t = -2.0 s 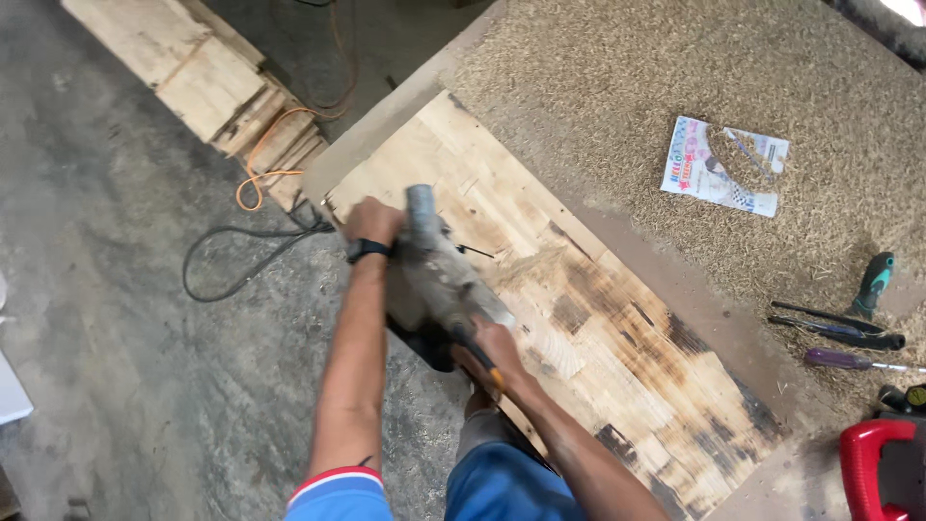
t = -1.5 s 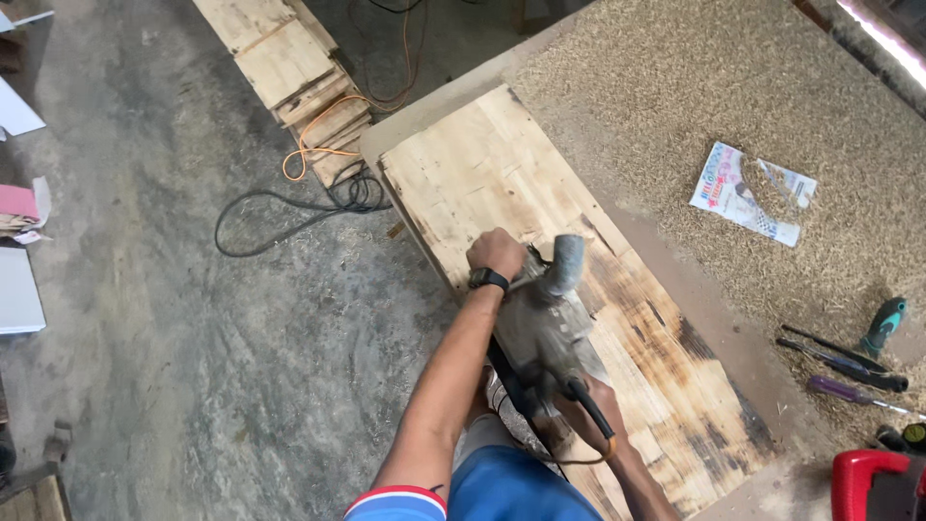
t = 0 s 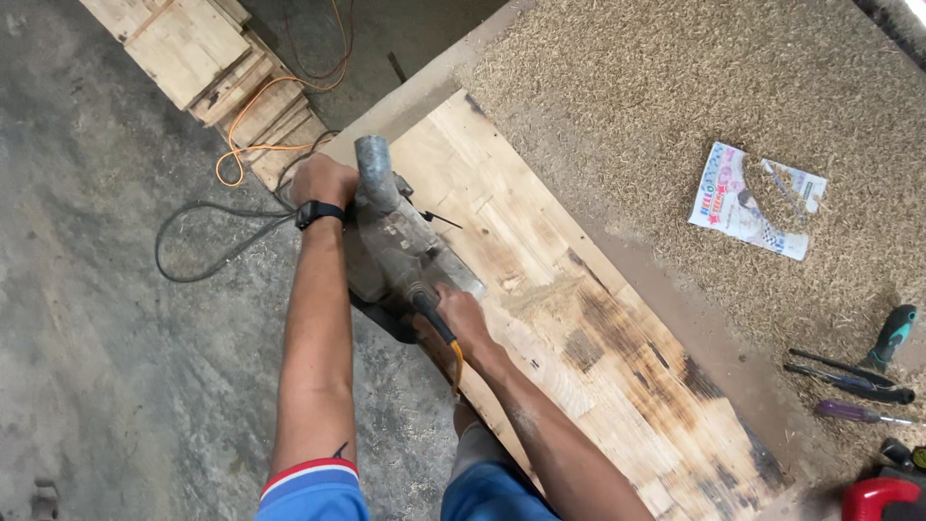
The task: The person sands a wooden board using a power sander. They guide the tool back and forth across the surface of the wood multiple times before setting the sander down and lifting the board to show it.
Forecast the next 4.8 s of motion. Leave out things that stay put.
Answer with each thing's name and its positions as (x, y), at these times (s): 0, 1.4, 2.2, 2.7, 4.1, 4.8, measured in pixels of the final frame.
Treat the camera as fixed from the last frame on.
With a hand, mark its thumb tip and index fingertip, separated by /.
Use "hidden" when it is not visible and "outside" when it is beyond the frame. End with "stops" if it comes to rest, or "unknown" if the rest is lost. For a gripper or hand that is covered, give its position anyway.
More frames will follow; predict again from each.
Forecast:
grey power sander with orange cord: (396, 249) (512, 291) (603, 265) (592, 284) (477, 353) (421, 325)
left hand: (340, 172)/(335, 176) (470, 209)/(458, 208) (571, 171)/(569, 172) (569, 191)/(556, 189) (425, 270)/(417, 272) (368, 253)/(357, 259)
right hand: (430, 298)/(421, 288) (518, 370)/(524, 346) (610, 339)/(619, 334) (594, 361)/(606, 354) (510, 409)/(492, 400) (458, 382)/(445, 379)

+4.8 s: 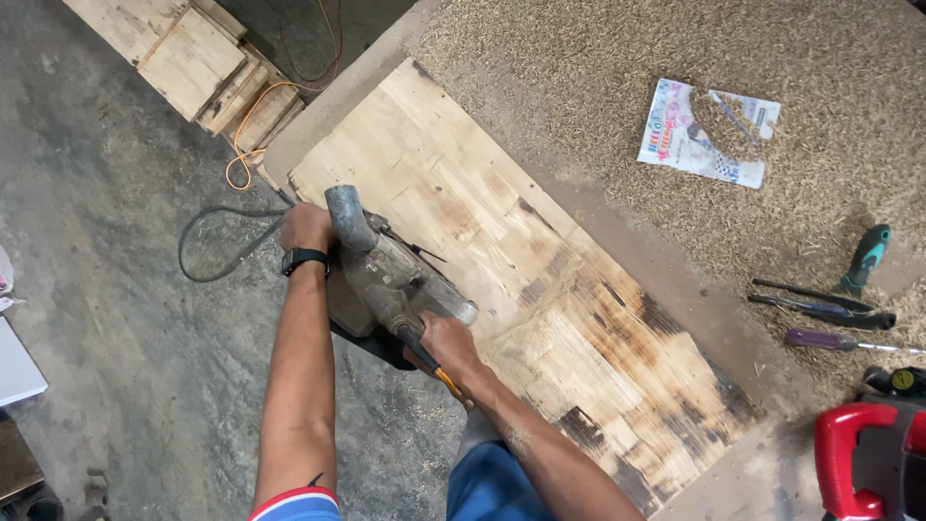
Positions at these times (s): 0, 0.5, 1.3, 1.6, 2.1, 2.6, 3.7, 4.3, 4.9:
grey power sander with orange cord: (383, 279) (407, 229) (496, 171) (522, 168) (494, 219) (458, 267) (488, 279) (578, 242) (574, 250)
left hand: (326, 213)/(321, 221) (349, 164)/(343, 171) (466, 93)/(446, 91) (481, 89)/(476, 87) (458, 132)/(446, 131) (414, 189)/(405, 191) (444, 199)/(433, 200) (547, 153)/(535, 151) (535, 158)/(528, 160)
right hand: (420, 330)/(411, 330) (436, 285)/(424, 283) (509, 241)/(521, 237) (535, 240)/(544, 238) (494, 290)/(507, 283) (484, 324)/(471, 315) (525, 332)/(509, 327) (582, 319)/(592, 309) (580, 323)/(591, 316)

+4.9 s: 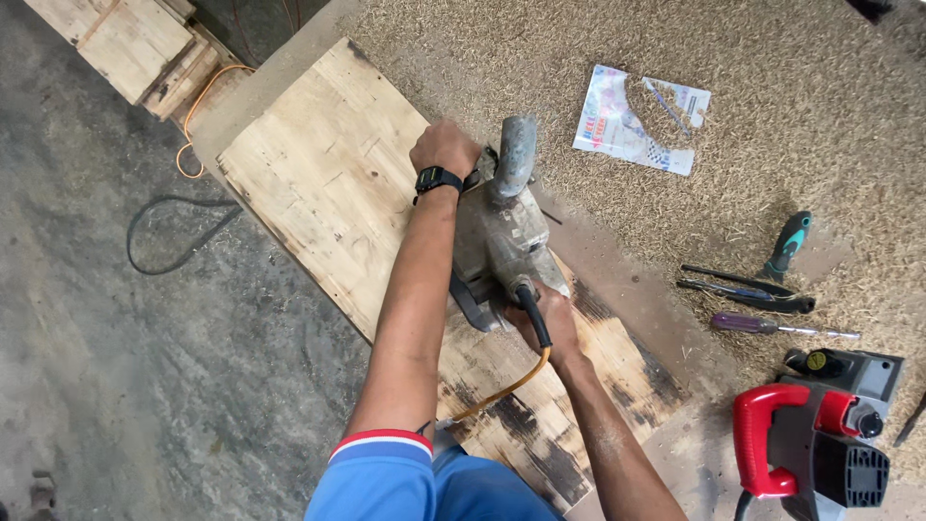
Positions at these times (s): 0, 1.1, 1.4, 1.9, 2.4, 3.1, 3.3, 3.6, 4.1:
grey power sander with orange cord: (503, 237) (422, 358) (397, 341) (427, 327) (489, 411) (533, 454) (492, 412) (428, 343) (406, 319)
left hand: (463, 143)/(459, 146) (376, 286)/(368, 281) (341, 265)/(340, 270) (378, 256)/(372, 255) (449, 335)/(428, 333) (487, 371)/(474, 369) (443, 336)/(427, 334) (367, 279)/(355, 283) (337, 263)/(330, 264)
right hand: (509, 311)/(520, 304) (458, 412)/(450, 395) (416, 409)/(426, 384) (460, 388)/(448, 377) (530, 465)/(512, 447) outside (515, 490)/(530, 482) (476, 392)/(464, 384) (461, 366)/(447, 358)

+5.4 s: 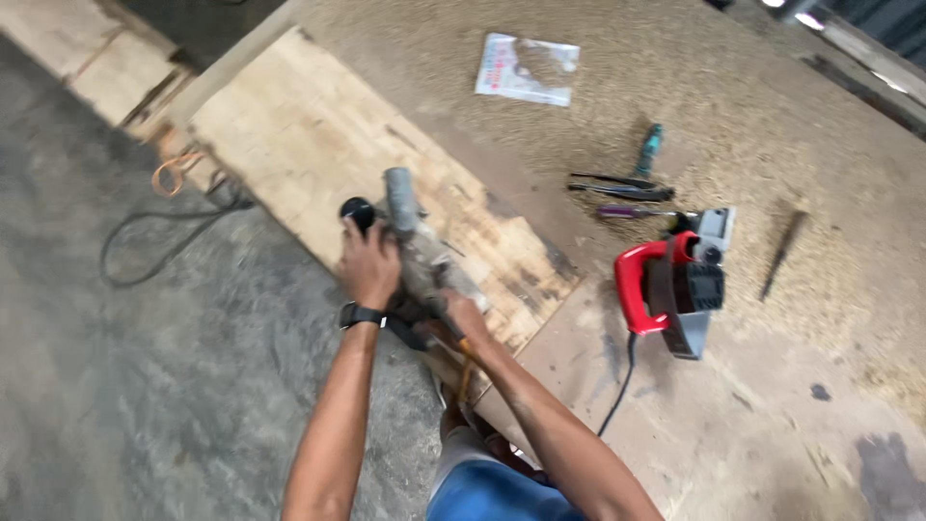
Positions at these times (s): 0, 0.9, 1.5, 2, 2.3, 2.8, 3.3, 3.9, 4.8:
grey power sander with orange cord: (421, 268) (395, 231) (404, 239) (398, 239) (398, 239) (398, 239) (398, 239) (395, 232) (419, 215)
red and grey electric planer: (674, 282) (674, 282) (681, 279) (686, 337) (788, 425) (820, 384) stops
left hand: (390, 236)/(381, 221) (371, 204)/(365, 203) (373, 202)/(359, 183) (427, 406)/(391, 388) (471, 397)/(453, 384) (476, 385)/(443, 380) (390, 364)/(392, 365) (359, 170)/(349, 165) (375, 151)/(376, 156)
right hand: (434, 301)/(425, 293) (417, 268)/(410, 264) (619, 320)/(650, 289) (661, 393)/(651, 377) (780, 466)/(765, 436) (792, 420)/(813, 409) (526, 390)/(535, 353) (401, 282)/(426, 262) (442, 264)/(440, 258)

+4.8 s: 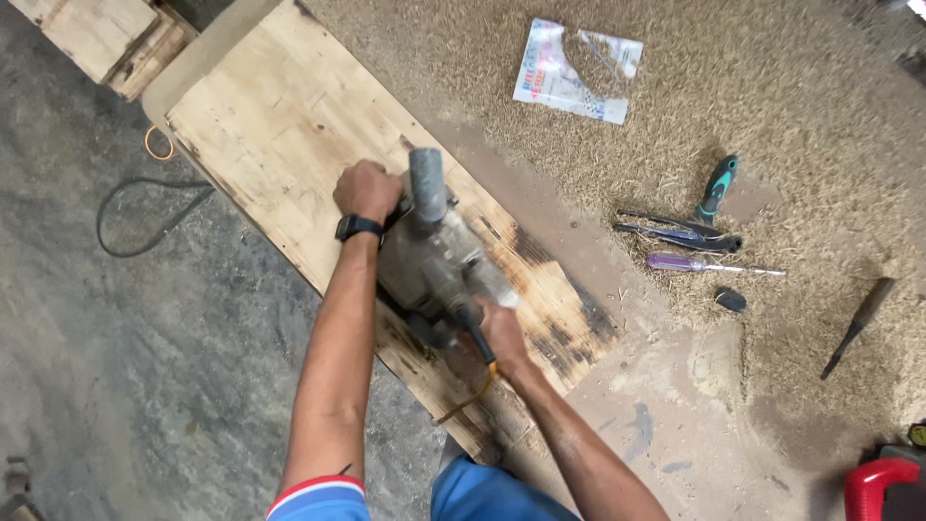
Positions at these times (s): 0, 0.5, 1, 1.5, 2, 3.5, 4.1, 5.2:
grey power sander with orange cord: (438, 263) (499, 216) (531, 261) (599, 343) (570, 329) (401, 273) (416, 237) (499, 225)
left hand: (388, 179)/(389, 181) (456, 130)/(447, 135) (490, 171)/(484, 177) (560, 254)/(555, 258) (530, 240)/(524, 242) (334, 198)/(343, 202) (352, 160)/(355, 164) (450, 142)/(441, 145)
right hand: (462, 325)/(460, 312) (516, 299)/(521, 283) (544, 335)/(553, 319) (616, 425)/(631, 417) (578, 406)/(591, 394) (436, 328)/(420, 325) (450, 285)/(432, 279) (517, 305)/(521, 289)

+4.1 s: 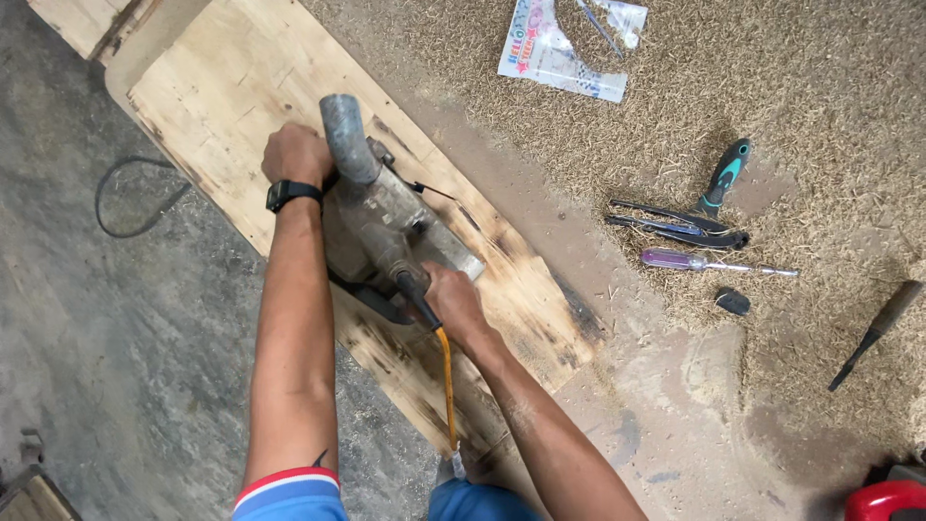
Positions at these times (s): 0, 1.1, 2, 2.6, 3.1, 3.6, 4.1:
grey power sander with orange cord: (385, 224) (474, 212) (430, 281) (433, 285) (448, 238) (407, 171) (418, 193)
left hand: (317, 139)/(322, 143) (423, 119)/(415, 122) (373, 199)/(382, 201) (369, 201)/(379, 204) (393, 144)/(393, 149) (340, 82)/(338, 89) (346, 96)/(349, 107)
right hand: (420, 277)/(403, 269) (493, 300)/(499, 282) (459, 349)/(451, 341) (470, 348)/(455, 338) (482, 302)/(467, 296) (421, 242)/(438, 239) (454, 270)/(442, 250)

